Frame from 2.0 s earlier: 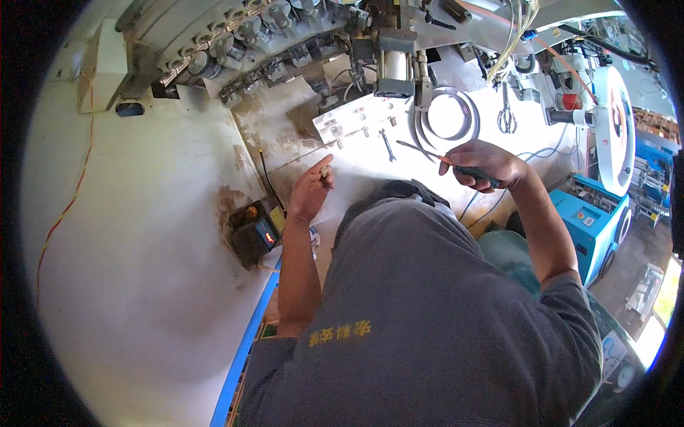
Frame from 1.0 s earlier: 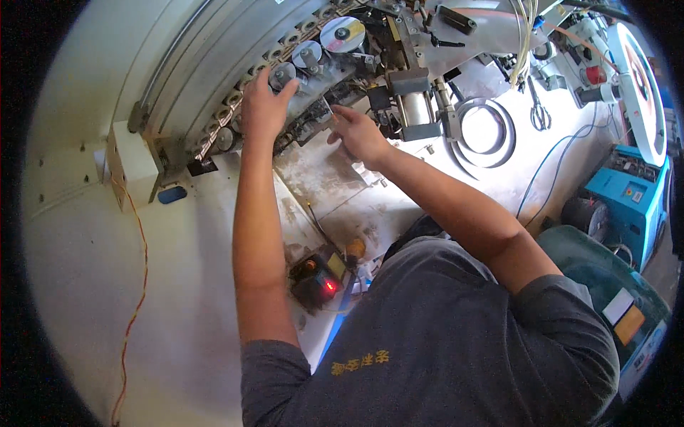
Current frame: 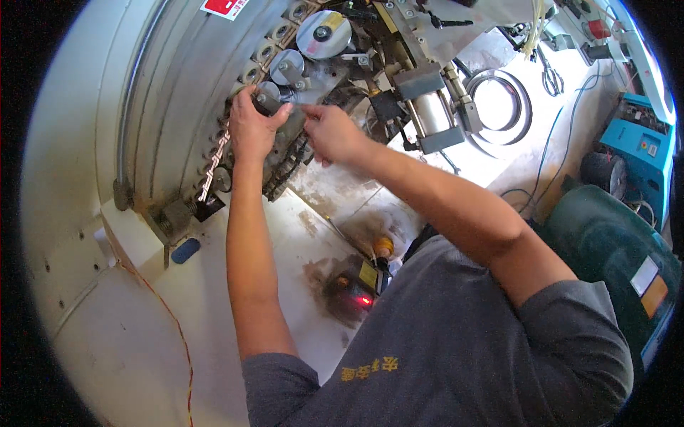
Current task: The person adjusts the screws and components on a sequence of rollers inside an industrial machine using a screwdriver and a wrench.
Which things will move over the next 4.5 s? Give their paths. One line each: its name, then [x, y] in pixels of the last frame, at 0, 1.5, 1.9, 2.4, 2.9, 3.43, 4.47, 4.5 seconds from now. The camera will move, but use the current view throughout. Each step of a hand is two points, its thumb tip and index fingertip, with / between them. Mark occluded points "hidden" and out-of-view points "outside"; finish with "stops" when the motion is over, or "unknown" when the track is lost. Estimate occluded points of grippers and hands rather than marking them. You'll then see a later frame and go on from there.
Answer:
left hand: [288, 107]/[254, 87] [286, 107]/[256, 87] [290, 104]/[256, 86] [286, 108]/[254, 89] [265, 98]/[253, 87] [250, 105]/[251, 91] [251, 116]/[248, 108] [251, 115]/[248, 107]
right hand: [304, 126]/[297, 111] [313, 124]/[305, 111] [309, 127]/[302, 112] [309, 127]/[303, 109] [324, 122]/[320, 110] [277, 85]/[275, 85] [262, 103]/[257, 99] [264, 101]/[260, 97]

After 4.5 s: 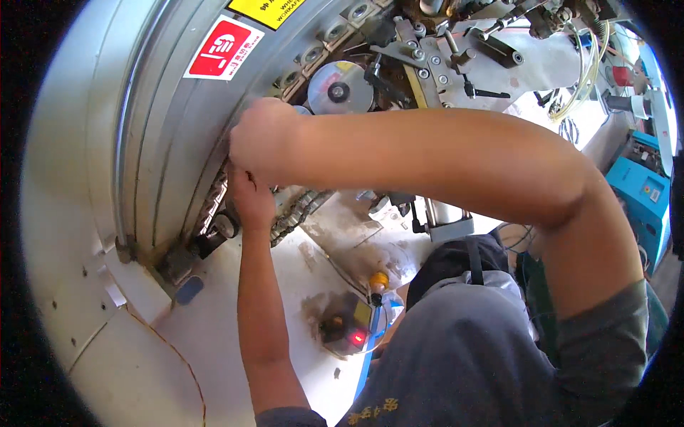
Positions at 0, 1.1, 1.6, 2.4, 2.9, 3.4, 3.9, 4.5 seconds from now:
screwdriver with dark green and orange handle: hidden [307, 145] [296, 163] [286, 175] hidden hidden hidden [313, 161]
left hand: [256, 166]/[252, 156] [267, 155]/[259, 133] [265, 146]/[263, 128] [250, 144]/[255, 132] [258, 138]/[260, 128] [261, 147]/[258, 134] [258, 144]/[257, 137] [252, 139]/[255, 132]
right hand: [270, 174]/[265, 165] [302, 143]/[311, 133] [298, 163]/[297, 158] [303, 172]/[286, 173] [279, 166]/[271, 166] [277, 179]/[270, 175] [271, 176]/[266, 169] [310, 161]/[313, 152]

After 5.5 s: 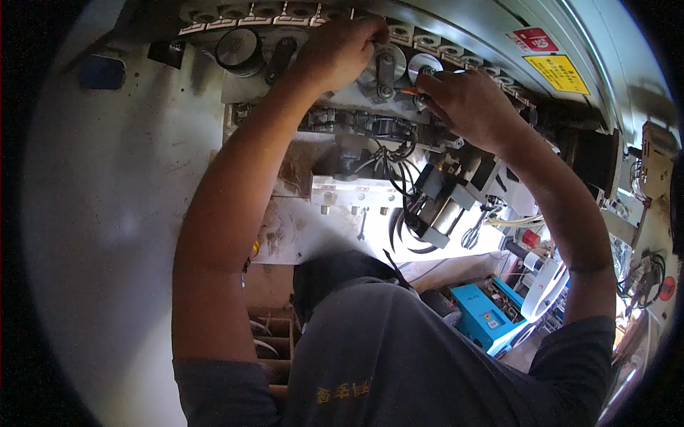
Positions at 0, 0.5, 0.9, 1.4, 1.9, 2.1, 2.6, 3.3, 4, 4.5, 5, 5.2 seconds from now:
screwdriver with dark green and orange handle: [413, 93] [427, 93] [408, 89] [420, 93] [417, 95] [418, 93] [406, 91] [429, 182] [443, 283] [438, 295] [414, 304] [415, 301]
left hand: [372, 41]/[381, 34] [370, 43]/[384, 28] [381, 42]/[378, 31] [381, 38]/[378, 25] [383, 41]/[379, 32] [387, 39]/[382, 29] [383, 37]/[382, 29] [384, 43]/[385, 40] [388, 254]/[380, 257] [331, 139]/[333, 125] [341, 113]/[350, 94] [342, 113]/[348, 98]
right hand: [434, 99]/[422, 83] [444, 101]/[444, 93] [427, 97]/[419, 81] [434, 104]/[435, 95] [428, 104]/[433, 96] [428, 101]/[432, 93] [415, 94]/[418, 83] [454, 84]/[465, 75] [456, 298]/[456, 287] [443, 309]/[445, 299] [418, 317]/[421, 307] [418, 313]/[421, 305]

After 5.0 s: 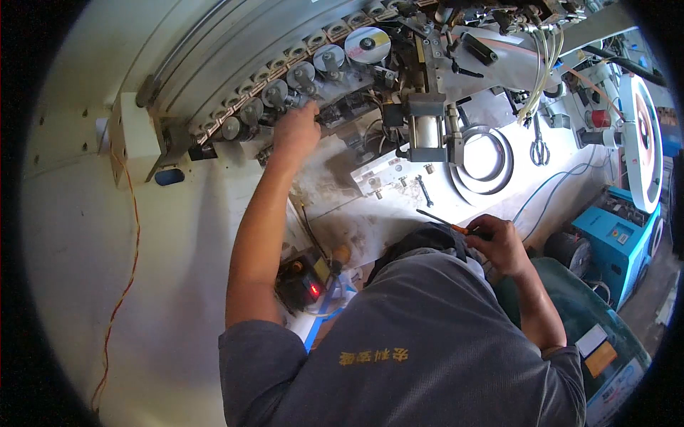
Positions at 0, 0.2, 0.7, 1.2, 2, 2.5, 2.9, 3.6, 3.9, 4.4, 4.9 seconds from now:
screwdriver with dark green and orange handle: [458, 228] [461, 226] [448, 230] [353, 146] [335, 102] [329, 106] [322, 116] [317, 118] [321, 117] [317, 105] [318, 103]
left hand: [313, 122]/[309, 108] [312, 122]/[311, 111] [316, 123]/[314, 113] [307, 71]/[297, 64] [303, 67]/[288, 70] stops
right hand: [467, 240]/[469, 229] [469, 236]/[471, 228] [458, 236]/[460, 230] [359, 154]/[355, 146] [332, 109]/[328, 104] [328, 112]/[326, 102] [318, 101]/[312, 107] [320, 100]/[313, 102] [320, 106]/[316, 109] [315, 106]/[313, 107] [316, 84]/[312, 94]

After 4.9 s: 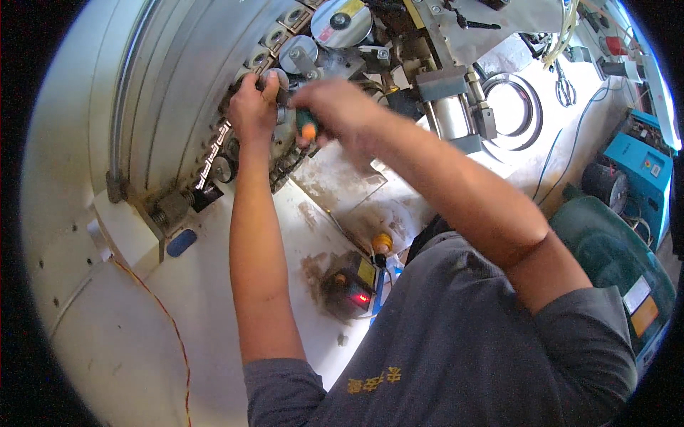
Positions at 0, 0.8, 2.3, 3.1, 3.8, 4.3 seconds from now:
screwdriver with dark green and orange handle: [303, 117] [268, 61] [328, 111] [329, 109] [354, 140] [415, 207]
left hand: [275, 71]/[260, 84] [282, 71]/[265, 73] [269, 73]/[261, 73] [269, 73]/[260, 74] [274, 73]/[261, 68] [296, 83]/[256, 73]
right hand: [292, 95]/[292, 109] [259, 52]/[262, 64] [338, 128]/[331, 113] [338, 126]/[330, 111] [366, 155]/[357, 143] [426, 221]/[414, 206]

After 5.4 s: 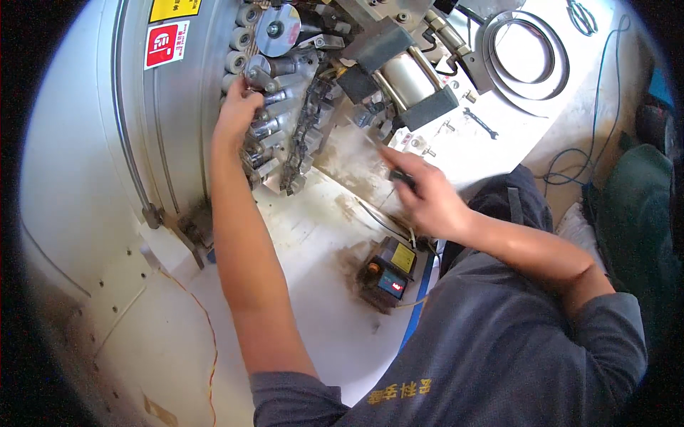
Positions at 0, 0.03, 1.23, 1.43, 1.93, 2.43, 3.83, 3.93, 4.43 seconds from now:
screwdriver with dark green and orange handle: [390, 163] [370, 152] [313, 88] [314, 89] [309, 95] [312, 93] [304, 94] [303, 131] [305, 123]
left hand: [272, 86]/[255, 84] [269, 79]/[255, 76] [263, 60]/[258, 55] [264, 61]/[259, 55] [263, 61]/[257, 54] [263, 60]/[262, 50] [262, 65]/[259, 52] [248, 79]/[245, 68] [273, 94]/[266, 85]
right hand: [402, 183]/[387, 155] [386, 175]/[373, 143] [308, 101]/[307, 85] [308, 100]/[309, 82] [309, 105]/[310, 88] [314, 107]/[314, 85] [292, 112]/[293, 100] [309, 147]/[304, 122] [307, 132]/[306, 118]

